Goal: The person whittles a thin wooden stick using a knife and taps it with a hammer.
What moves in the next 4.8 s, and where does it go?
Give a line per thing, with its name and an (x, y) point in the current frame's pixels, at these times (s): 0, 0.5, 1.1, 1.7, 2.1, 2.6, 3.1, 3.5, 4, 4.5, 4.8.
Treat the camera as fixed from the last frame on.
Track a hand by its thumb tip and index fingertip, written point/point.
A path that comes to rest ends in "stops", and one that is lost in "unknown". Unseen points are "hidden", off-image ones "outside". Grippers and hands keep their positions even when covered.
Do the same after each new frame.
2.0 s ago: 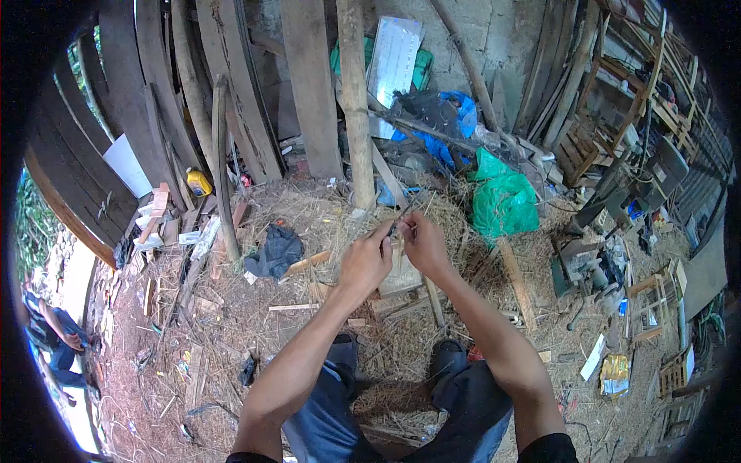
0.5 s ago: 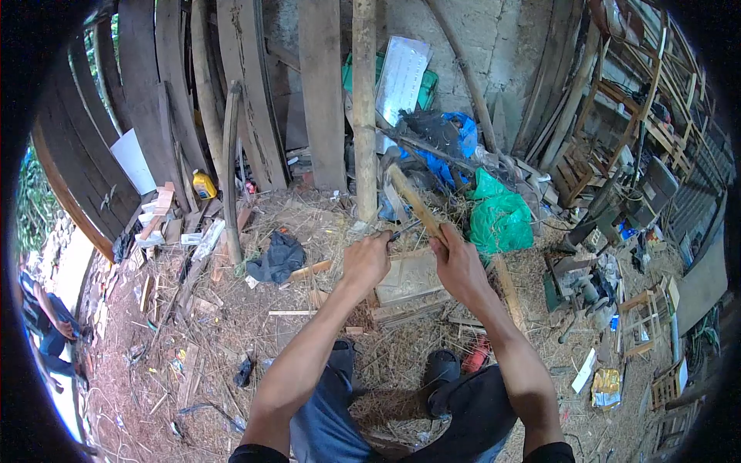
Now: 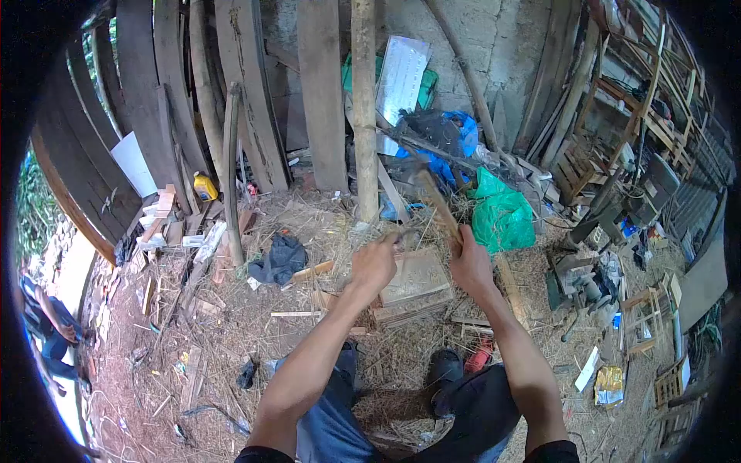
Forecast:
wooden-handled claw hammer: (440, 206) (424, 277) (436, 303) stops
dark-handled knife: (399, 237) (395, 238) (427, 244) (424, 276) (426, 249) (478, 261) (405, 243) (419, 255) (411, 254) (402, 257) (432, 248)
thin wooden stick: hidden hidden (403, 246) (408, 267) (432, 239) (390, 232) (383, 238) (385, 253) (384, 257) (383, 257) (362, 243)
left hand: (392, 253)/(395, 236) (404, 243)/(399, 249) (398, 246)/(401, 221) (396, 276)/(407, 257) (419, 252)/(423, 246) (394, 227)/(395, 226) (386, 234)/(386, 236) (389, 257)/(390, 256) (385, 255)/(384, 254) (382, 243)/(382, 243) (353, 223)/(356, 222)
right hand: (450, 244)/(455, 237) (432, 308)/(435, 290) (428, 250)/(435, 252) (428, 283)/(434, 280) (427, 264)/(432, 259) (473, 264)/(478, 260) (401, 269)/(403, 272) (408, 268)/(410, 270) (401, 266)/(407, 270) (401, 270)/(402, 278) (432, 260)/(433, 260)

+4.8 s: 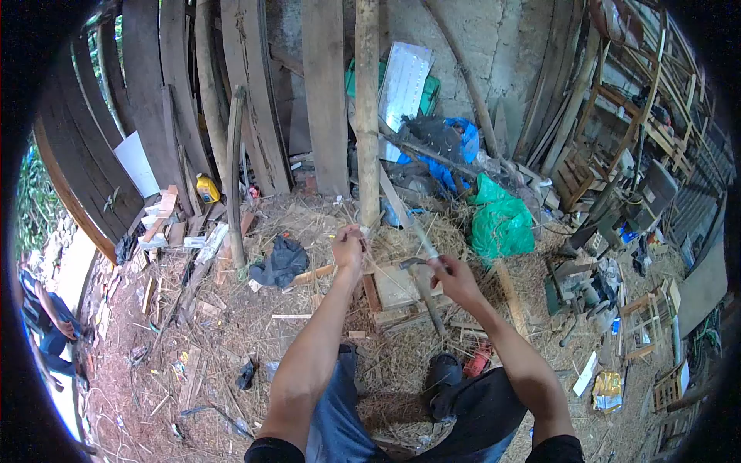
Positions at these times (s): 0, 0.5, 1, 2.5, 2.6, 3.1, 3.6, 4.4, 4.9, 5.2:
dark-handled knife: (432, 252) (483, 229) (511, 239) (510, 241) (509, 236) (453, 252) (438, 258) (443, 261) (453, 253) (504, 247)
thin wooden stick: (364, 247) (428, 243) (441, 265) (442, 270) (441, 271) (427, 259) (411, 265) (419, 271) (423, 266) (420, 264)
left hand: (355, 227)/(358, 226) (433, 246)/(438, 240) (454, 266)/(458, 261) (452, 273)/(458, 265) (452, 274)/(456, 265) (433, 260)/(439, 256) (422, 264)/(426, 259) (427, 271)/(431, 264) (430, 270)/(433, 264) (432, 264)/(433, 258)
right hand: (432, 264)/(432, 264) (485, 237)/(469, 231) (491, 238)/(483, 237) (492, 235)/(491, 235) (488, 234)/(486, 231) (455, 258)/(453, 246) (439, 263)/(439, 251) (454, 254)/(455, 251) (472, 241)/(472, 243) (494, 241)/(493, 242)

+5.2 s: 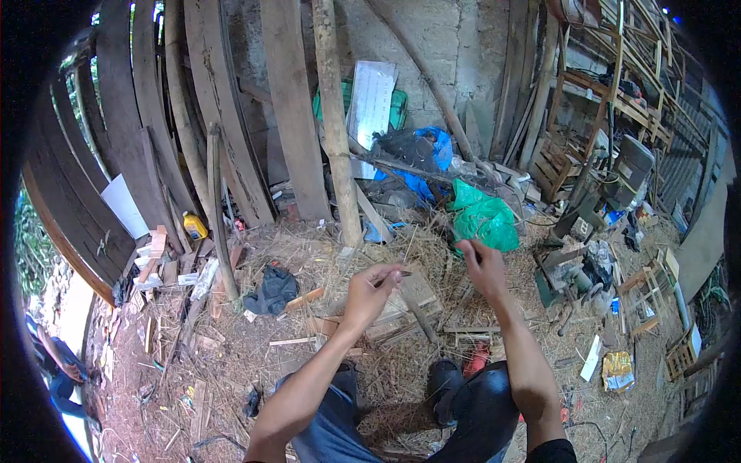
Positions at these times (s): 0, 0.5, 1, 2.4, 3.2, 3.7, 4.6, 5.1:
dark-handled knife: (475, 249) (409, 272) (419, 267) (415, 263) (416, 268) (454, 262) (482, 241) (420, 260)
thin wooden stick: (391, 277) (401, 278) (400, 282) (376, 323) (381, 325) (381, 326) (387, 335) (385, 325)
left hand: (402, 275)/(403, 269) (406, 278)/(410, 276) (405, 283)/(409, 279) (399, 277)/(406, 271) (401, 276)/(410, 267) (404, 281)/(412, 264) (412, 285)/(420, 268) (408, 278)/(413, 263)
right hand: (463, 244)/(464, 246) (415, 275)/(419, 272) (422, 271)/(424, 266) (421, 273)/(417, 259) (422, 272)/(423, 264) (447, 255)/(446, 253) (469, 236)/(467, 246) (424, 264)/(437, 269)

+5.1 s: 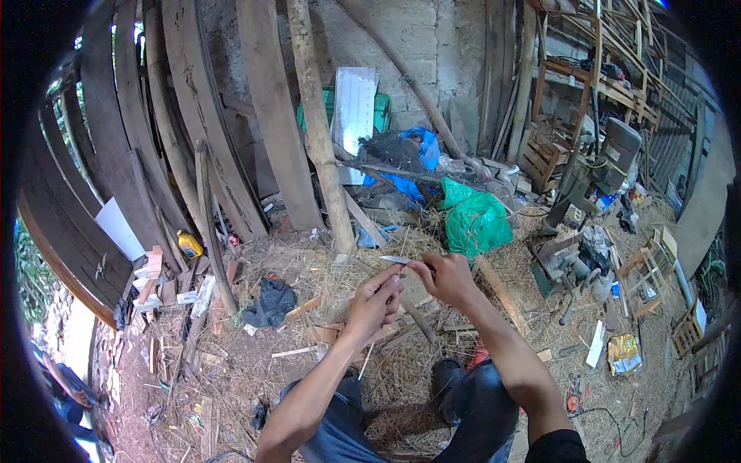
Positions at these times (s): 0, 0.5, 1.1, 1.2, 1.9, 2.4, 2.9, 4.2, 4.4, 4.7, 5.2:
dark-handled knife: (409, 262) (410, 269) (408, 270) (403, 274) (477, 232) (411, 260) (410, 266) (455, 252) (412, 266) (469, 234) (456, 243)
thin wooden stick: (379, 329) (380, 336) (381, 333) (382, 332) (380, 342) (381, 335) (387, 335) (380, 336) (385, 338) stops
left hand: (397, 280)/(402, 265) (401, 287)/(407, 267) (397, 281)/(404, 260) (398, 284)/(404, 261) (402, 292)/(410, 270) (401, 281)/(407, 264) (405, 283)/(412, 265) (400, 281)/(406, 259) (407, 282)/(415, 265) (414, 292)/(424, 272) (411, 294)/(421, 271)
right hand: (413, 266)/(427, 269) (419, 267)/(426, 272) (415, 270)/(425, 277) (406, 280)/(422, 283) (466, 231)/(469, 247) (418, 262)/(427, 266) (419, 268)/(421, 269) (445, 247)/(452, 260) (415, 270)/(432, 279) (460, 230)/(463, 244) (449, 240)/(456, 254)

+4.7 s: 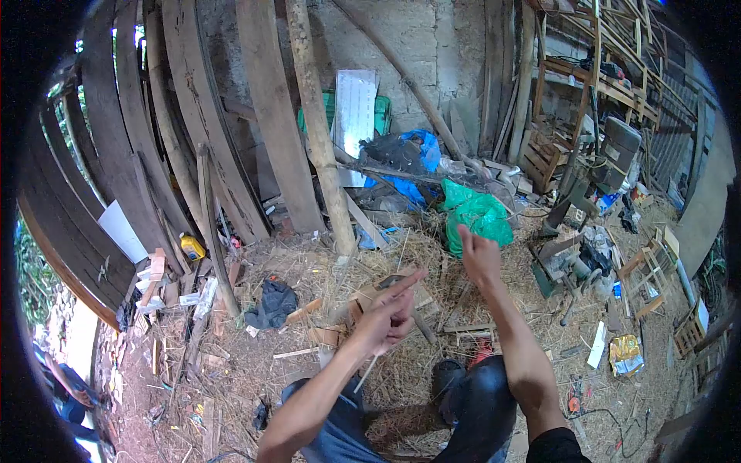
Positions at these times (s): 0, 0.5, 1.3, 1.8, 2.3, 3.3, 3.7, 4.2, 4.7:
dark-handled knife: (467, 235) (454, 244) (421, 261) (450, 256) (445, 253) (451, 241) (460, 241) stops
thin wooden stick: (383, 345) (380, 342) (376, 332) (387, 298) (357, 264) (392, 283) (397, 287) (401, 289) (403, 287)
left hand: (409, 293)/(420, 273) (407, 295)/(418, 272) (403, 289)/(408, 268) (398, 283)/(402, 281) (368, 265)/(369, 254) (398, 280)/(404, 275) (404, 290)/(416, 277) stops
right hand: (457, 232)/(461, 246) (446, 242)/(454, 256) (428, 259)/(439, 270) (437, 249)/(439, 249) (425, 254)/(422, 255) (432, 243)/(425, 242) (442, 237)/(441, 241) (444, 239)/(442, 241) (444, 237)/(442, 235)

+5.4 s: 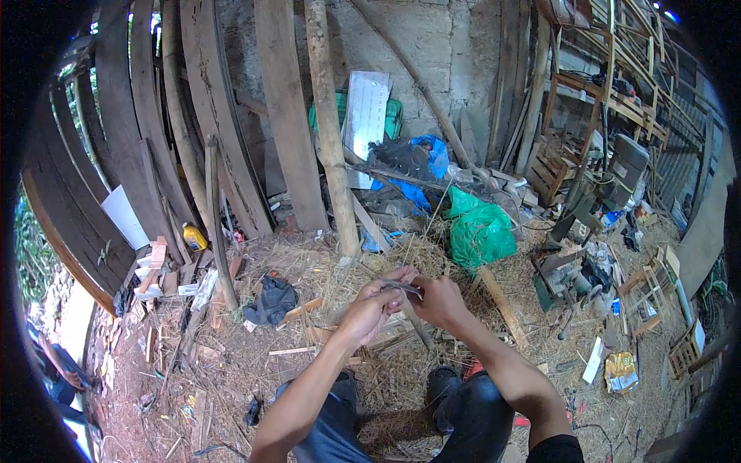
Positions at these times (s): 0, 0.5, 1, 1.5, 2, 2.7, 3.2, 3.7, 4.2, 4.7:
dark-handled knife: (412, 289) (439, 261) (441, 265) (424, 290) (459, 253) (441, 273) (446, 271) (431, 261) (421, 264) (418, 277)
thin wooden stick: (416, 255) (430, 272) (432, 268) (424, 253) (433, 263) (423, 251) (446, 266) (419, 244) (404, 285) (408, 287)
left hand: (400, 290)/(408, 270) (413, 305)/(421, 287) (414, 305)/(423, 285) (404, 295)/(411, 273) (411, 305)/(419, 286) (410, 290)/(417, 277) (417, 310)/(427, 293) (401, 286)/(408, 268) (400, 300)/(412, 285) (403, 290)/(411, 282)
right hand: (414, 294)/(415, 289) (444, 263)/(449, 264) (442, 268)/(443, 264) (425, 285)/(430, 286) (462, 254)/(466, 261) (447, 269)/(444, 270) (444, 269)/(450, 277) (434, 270)/(436, 272) (431, 271)/(431, 270) (424, 282)/(430, 279)

